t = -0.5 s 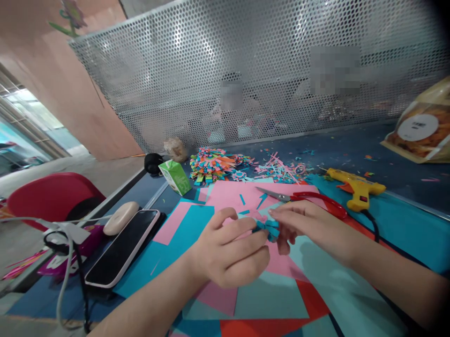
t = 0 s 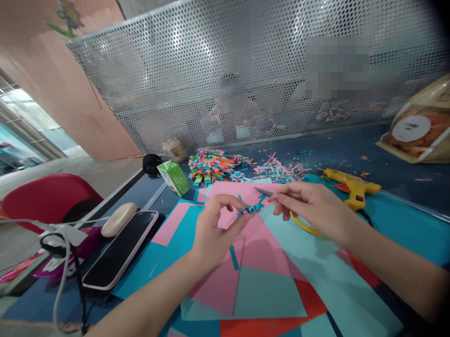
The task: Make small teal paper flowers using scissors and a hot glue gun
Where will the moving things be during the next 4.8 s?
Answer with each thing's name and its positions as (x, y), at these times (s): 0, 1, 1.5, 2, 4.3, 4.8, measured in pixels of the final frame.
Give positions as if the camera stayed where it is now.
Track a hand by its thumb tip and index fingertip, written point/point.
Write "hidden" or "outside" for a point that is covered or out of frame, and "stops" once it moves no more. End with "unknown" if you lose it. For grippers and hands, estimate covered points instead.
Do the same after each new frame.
yellow hot glue gun: (354, 186) (354, 186) (354, 186) (354, 186) hidden (301, 149)
small teal paper flower: (250, 210) (255, 212) (254, 211) (258, 230) (251, 224) (251, 224)
short teal paper strip: (234, 258) (234, 258) (234, 258) (234, 258) hidden (240, 199)
left hand: (249, 216)/(242, 210) (255, 212)/(242, 208) (256, 210)/(243, 207) (258, 224)/(256, 214) (248, 221)/(255, 227) (244, 204)/(249, 207)
right hand: (273, 196)/(270, 204) (268, 210)/(261, 215) (290, 183)/(286, 189) (297, 187)/(298, 192) unknown

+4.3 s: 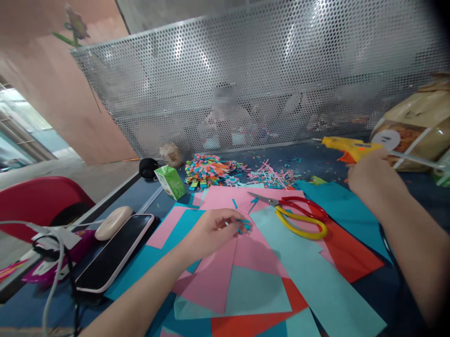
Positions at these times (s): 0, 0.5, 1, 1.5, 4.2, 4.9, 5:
yellow hot glue gun: hidden (287, 158) (270, 171) (269, 173) (326, 177) (333, 188) (333, 188)
short teal paper strip: hidden (234, 202) (227, 198) (228, 198) (238, 207) (238, 214) (239, 220)
left hand: (240, 223)/(247, 229) (237, 207)/(241, 210) (231, 202)/(235, 206) (230, 203)/(235, 206) (241, 212)/(244, 221) (244, 211)/(236, 212) (244, 210)/(236, 214)

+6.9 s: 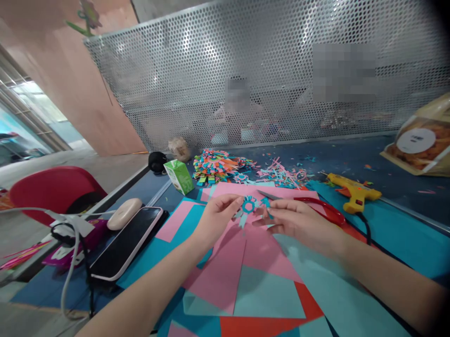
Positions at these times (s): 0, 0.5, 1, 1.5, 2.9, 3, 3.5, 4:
small teal paper flower: (249, 207) (256, 214) (253, 210) (251, 211) (258, 215) (258, 215) (260, 220) (261, 222)
short teal paper strip: (266, 204) (272, 199) (276, 197) (271, 200) (262, 222) (262, 222) (263, 204) (264, 208)
left hand: (246, 198)/(246, 205) (262, 219)/(258, 214) (255, 215)/(253, 211) (246, 214)/(252, 207) (250, 223)/(255, 224) (248, 222)/(254, 224) (262, 226)/(252, 221) (267, 231)/(255, 225)
right hand: (267, 210)/(265, 213) (269, 204)/(266, 211) (279, 203)/(273, 205) (282, 201)/(269, 197) (287, 236)/(271, 233) (286, 235)/(268, 230) (270, 220)/(267, 206) (273, 220)/(270, 221)

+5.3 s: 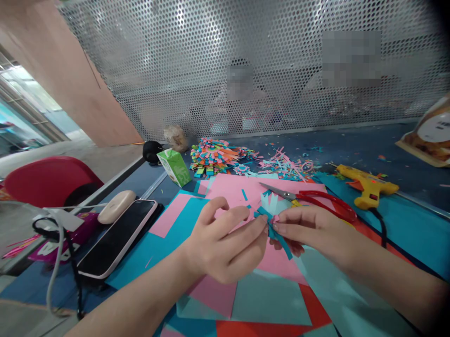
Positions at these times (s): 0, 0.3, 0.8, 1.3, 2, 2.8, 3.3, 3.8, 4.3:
yellow hot glue gun: (369, 185) (369, 185) (369, 185) (369, 185) (369, 185) (363, 180) (360, 179) (340, 172) (304, 160)
small teal paper flower: (269, 217) (270, 218) (271, 218) (255, 210) (261, 215) (261, 216) (261, 217) (257, 213) (238, 185)
short teal paper strip: (283, 243) (285, 245) (290, 248) hidden hidden hidden hidden hidden (249, 204)
left hand: (259, 228)/(258, 240) (259, 231)/(260, 242) (262, 231)/(265, 241) (256, 213)/(251, 209) (266, 218)/(252, 211) (262, 220)/(257, 214) (261, 222)/(259, 218) (255, 217)/(256, 213) (231, 199)/(234, 201)
right hand: (268, 229)/(276, 244) (269, 230)/(279, 245) (268, 230)/(278, 247) (277, 210)/(279, 223) (300, 187)/(289, 176) unknown

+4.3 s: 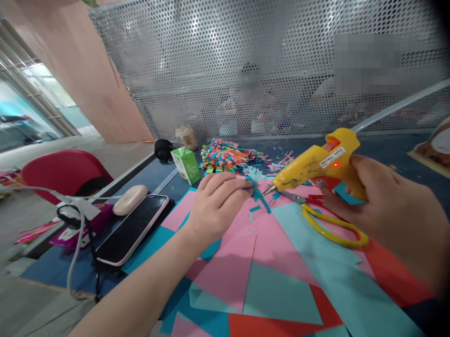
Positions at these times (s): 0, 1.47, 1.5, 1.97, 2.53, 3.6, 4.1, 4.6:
yellow hot glue gun: (320, 163) (317, 164) (317, 164) (330, 162) (370, 178) (379, 193) stops
small teal paper flower: (253, 183) (252, 183) (252, 183) (234, 178) (244, 186) (263, 205) (268, 200) (269, 201)
left hand: (246, 196)/(249, 199) (245, 194)/(246, 195) (244, 193)/(246, 194) (230, 183)/(232, 181) (242, 190)/(242, 189) (262, 210)/(262, 206) stops
right hand: (323, 188)/(340, 163) (326, 186)/(339, 164) (325, 186)/(338, 164) (333, 186)/(354, 176) (349, 177)/(383, 192) (283, 211)/(278, 194) (287, 218)/(292, 190) unknown

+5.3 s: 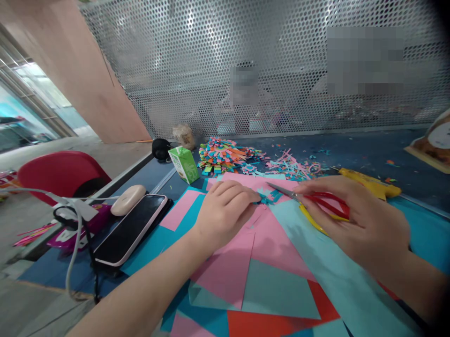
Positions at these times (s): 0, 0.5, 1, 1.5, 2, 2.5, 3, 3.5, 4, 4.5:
small teal paper flower: (265, 197) (268, 198) (271, 204) (272, 206) (270, 209) (272, 216) (273, 217) (272, 205) (279, 214) (281, 217)
left hand: (255, 204)/(260, 203) (257, 207)/(263, 205) (260, 211)/(266, 208) (263, 213)/(266, 215) (263, 212)/(263, 214) (273, 223)/(265, 217) (273, 223)/(267, 217) (263, 214)/(265, 219) (273, 226)/(270, 233) (276, 231)/(271, 237)
right hand: (306, 199)/(302, 191) (295, 213)/(287, 198) (290, 217)/(282, 203) (290, 212)/(287, 188) (296, 200)/(290, 186) (284, 214)/(276, 208) (287, 214)/(282, 216) (284, 207)/(285, 227) (281, 222)/(290, 235) (282, 224)/(292, 237)

